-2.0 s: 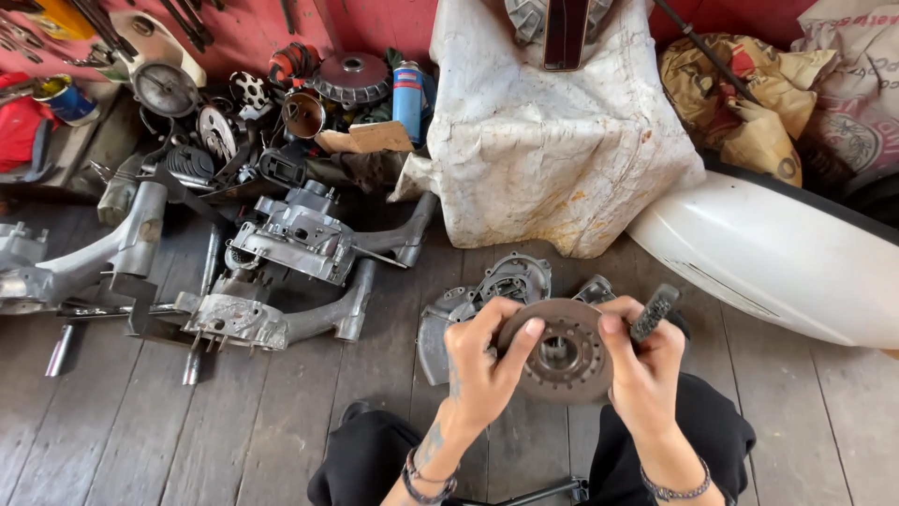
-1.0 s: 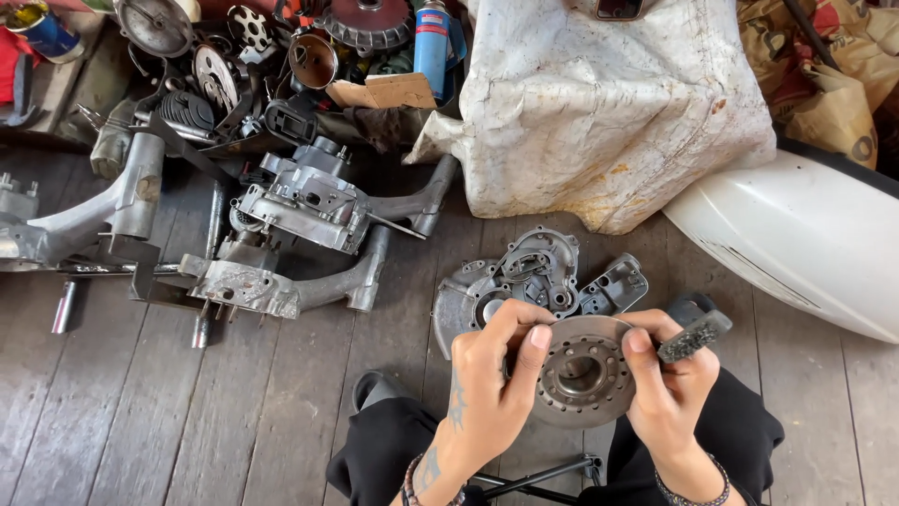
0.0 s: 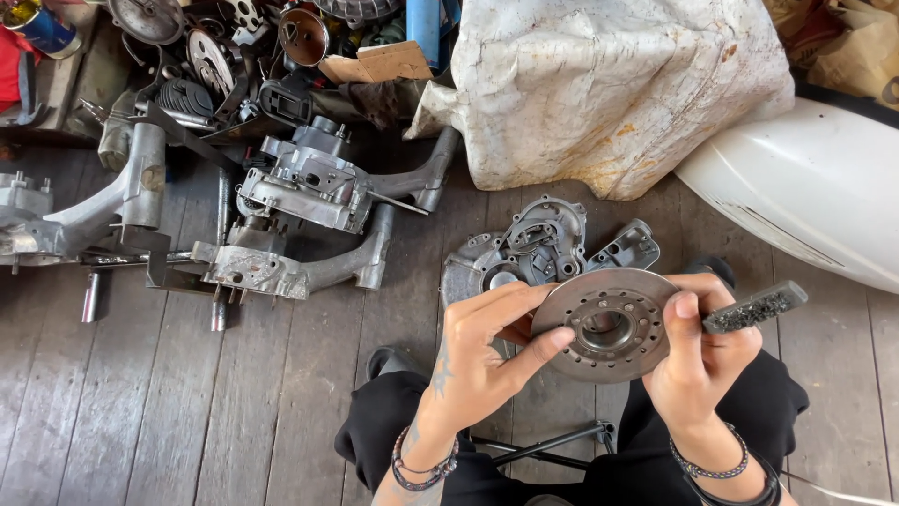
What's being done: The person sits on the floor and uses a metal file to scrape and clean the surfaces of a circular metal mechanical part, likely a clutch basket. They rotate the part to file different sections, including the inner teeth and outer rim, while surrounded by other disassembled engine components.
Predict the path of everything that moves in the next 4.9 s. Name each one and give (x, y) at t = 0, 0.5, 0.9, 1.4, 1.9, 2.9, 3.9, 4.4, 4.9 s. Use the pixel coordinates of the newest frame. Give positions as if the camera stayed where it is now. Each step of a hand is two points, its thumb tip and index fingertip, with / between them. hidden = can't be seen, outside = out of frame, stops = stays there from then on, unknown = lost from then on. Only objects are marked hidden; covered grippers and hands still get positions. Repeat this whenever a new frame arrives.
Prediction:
round perforated metal clutch plate: (605, 327) (612, 336) (627, 306) (635, 305) (599, 329) (685, 286) (639, 305) (603, 298) (566, 288)
gray wire brush: (723, 319) (727, 311) (747, 296) (761, 297) (713, 313) (814, 287) (751, 288) (685, 266) (652, 274)
left hand: (571, 330)/(562, 298) (534, 315)/(566, 296) (534, 263)/(606, 262) (564, 285)/(599, 286) (542, 276)/(589, 272) (558, 327)/(629, 328) (571, 332)/(600, 293) (593, 344)/(577, 265) (563, 304)/(547, 277)
right hand: (684, 295)/(658, 303) (687, 291)/(658, 307) (711, 271)/(682, 292) (725, 276)/(691, 292) (671, 293)/(645, 304) (790, 271)/(786, 296) (720, 266)/(694, 284) (655, 251)/(641, 266) (672, 268)/(652, 243)

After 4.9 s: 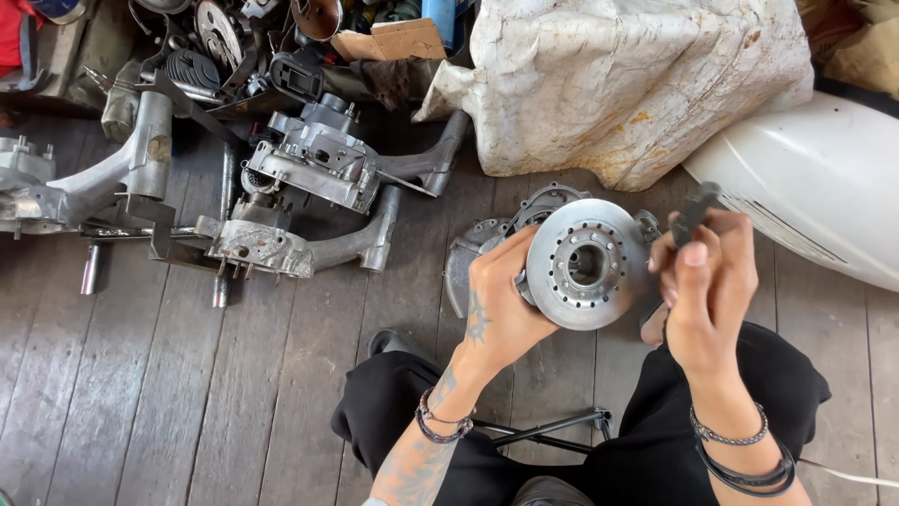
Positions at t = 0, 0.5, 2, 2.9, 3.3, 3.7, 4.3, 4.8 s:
round perforated metal clutch plate: (587, 264) (564, 252) (550, 249) (567, 254) (571, 255) (566, 255) (582, 263) (597, 272)
gray wire brush: (674, 253) (623, 316) (624, 318) (619, 327) (616, 328) (617, 324) (626, 318) (637, 306)
left hand: (584, 281)/(569, 253) (558, 253)/(551, 227) (538, 250)/(537, 231) (553, 256)/(553, 241) (557, 261)/(557, 241) (547, 255)/(553, 237) (589, 278)/(568, 242) (595, 269)/(585, 250)
right hand: (697, 246)/(674, 224) (581, 306)/(586, 306) (581, 306)/(586, 310) (571, 318)/(579, 322) (571, 318)/(576, 320) (572, 315)/(581, 317) (585, 304)/(592, 304) (599, 295)/(615, 299)

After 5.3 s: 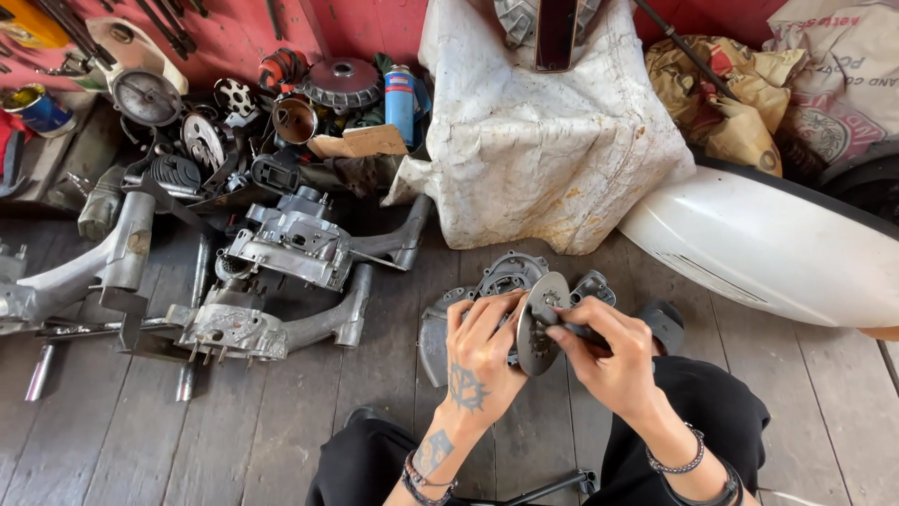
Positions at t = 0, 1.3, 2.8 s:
round perforated metal clutch plate: (542, 322) (545, 334) (512, 307)
gray wire brush: (587, 335) (598, 322) (582, 361)
left hand: (540, 319)/(534, 299) (540, 328)/(543, 306) (517, 319)/(501, 280)
right hand: (552, 327)/(561, 329) (568, 309)/(578, 318) (536, 360)/(552, 358)

